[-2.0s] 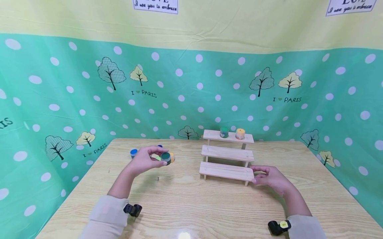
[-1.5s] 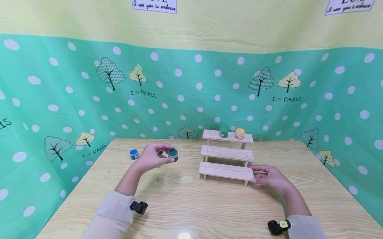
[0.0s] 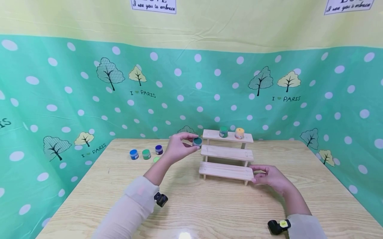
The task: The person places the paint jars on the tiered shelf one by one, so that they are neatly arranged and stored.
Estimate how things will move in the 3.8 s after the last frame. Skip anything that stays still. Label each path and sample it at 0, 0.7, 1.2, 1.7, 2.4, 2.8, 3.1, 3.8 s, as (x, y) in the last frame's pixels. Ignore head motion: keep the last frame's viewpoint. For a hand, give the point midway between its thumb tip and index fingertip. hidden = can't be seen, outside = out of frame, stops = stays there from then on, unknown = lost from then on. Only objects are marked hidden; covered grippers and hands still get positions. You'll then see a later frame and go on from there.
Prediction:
dark green paint jar: (197, 142) (204, 135) (208, 132) stops
left hand: (197, 144) (203, 135) (207, 131) (210, 129) (208, 129) (206, 130) (205, 132) (199, 135)

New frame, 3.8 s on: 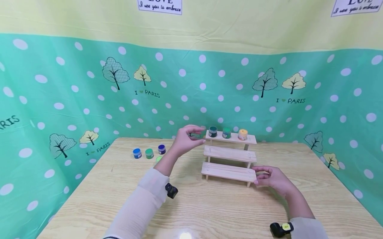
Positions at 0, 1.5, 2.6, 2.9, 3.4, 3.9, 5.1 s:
left hand: (203, 136) (173, 153) (159, 160) (158, 161) (160, 162) (159, 161) (163, 160)

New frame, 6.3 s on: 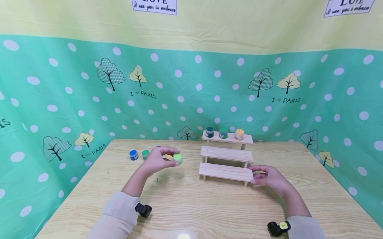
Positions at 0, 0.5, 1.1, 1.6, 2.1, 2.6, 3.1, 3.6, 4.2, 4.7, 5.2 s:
lime green paint jar: (177, 158) (185, 156) (197, 153) (209, 151) (220, 150) (230, 153) (238, 155) (242, 153) stops
left hand: (176, 159) (184, 157) (196, 154) (209, 152) (220, 152) (230, 155) (239, 156) (243, 154) (242, 152) (239, 152) (230, 152)

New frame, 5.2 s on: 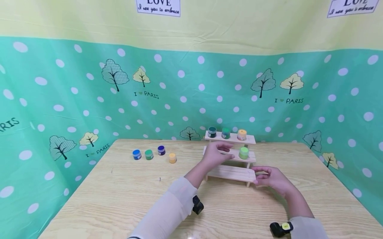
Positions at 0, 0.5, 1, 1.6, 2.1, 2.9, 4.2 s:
left hand: (232, 152) (223, 155) (214, 156) (201, 158) (190, 156) (177, 156) (172, 158)

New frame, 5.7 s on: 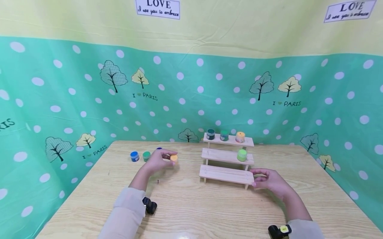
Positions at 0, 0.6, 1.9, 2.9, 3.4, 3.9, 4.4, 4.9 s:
orange-yellow paint jar: (174, 159) (181, 159) (204, 159) (219, 154) (224, 154) stops
left hand: (173, 160) (181, 160) (204, 161) (220, 155) (224, 155) (226, 154) (224, 153) (220, 151)

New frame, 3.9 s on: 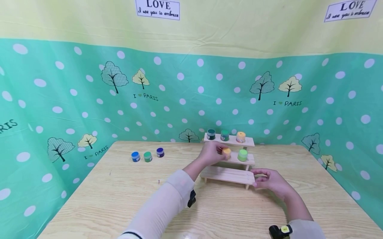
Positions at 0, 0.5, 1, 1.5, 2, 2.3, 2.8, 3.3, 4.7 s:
left hand: (226, 154) (225, 153) (220, 151) (214, 152) (207, 156) (201, 157) (192, 157) (179, 156) (146, 153)

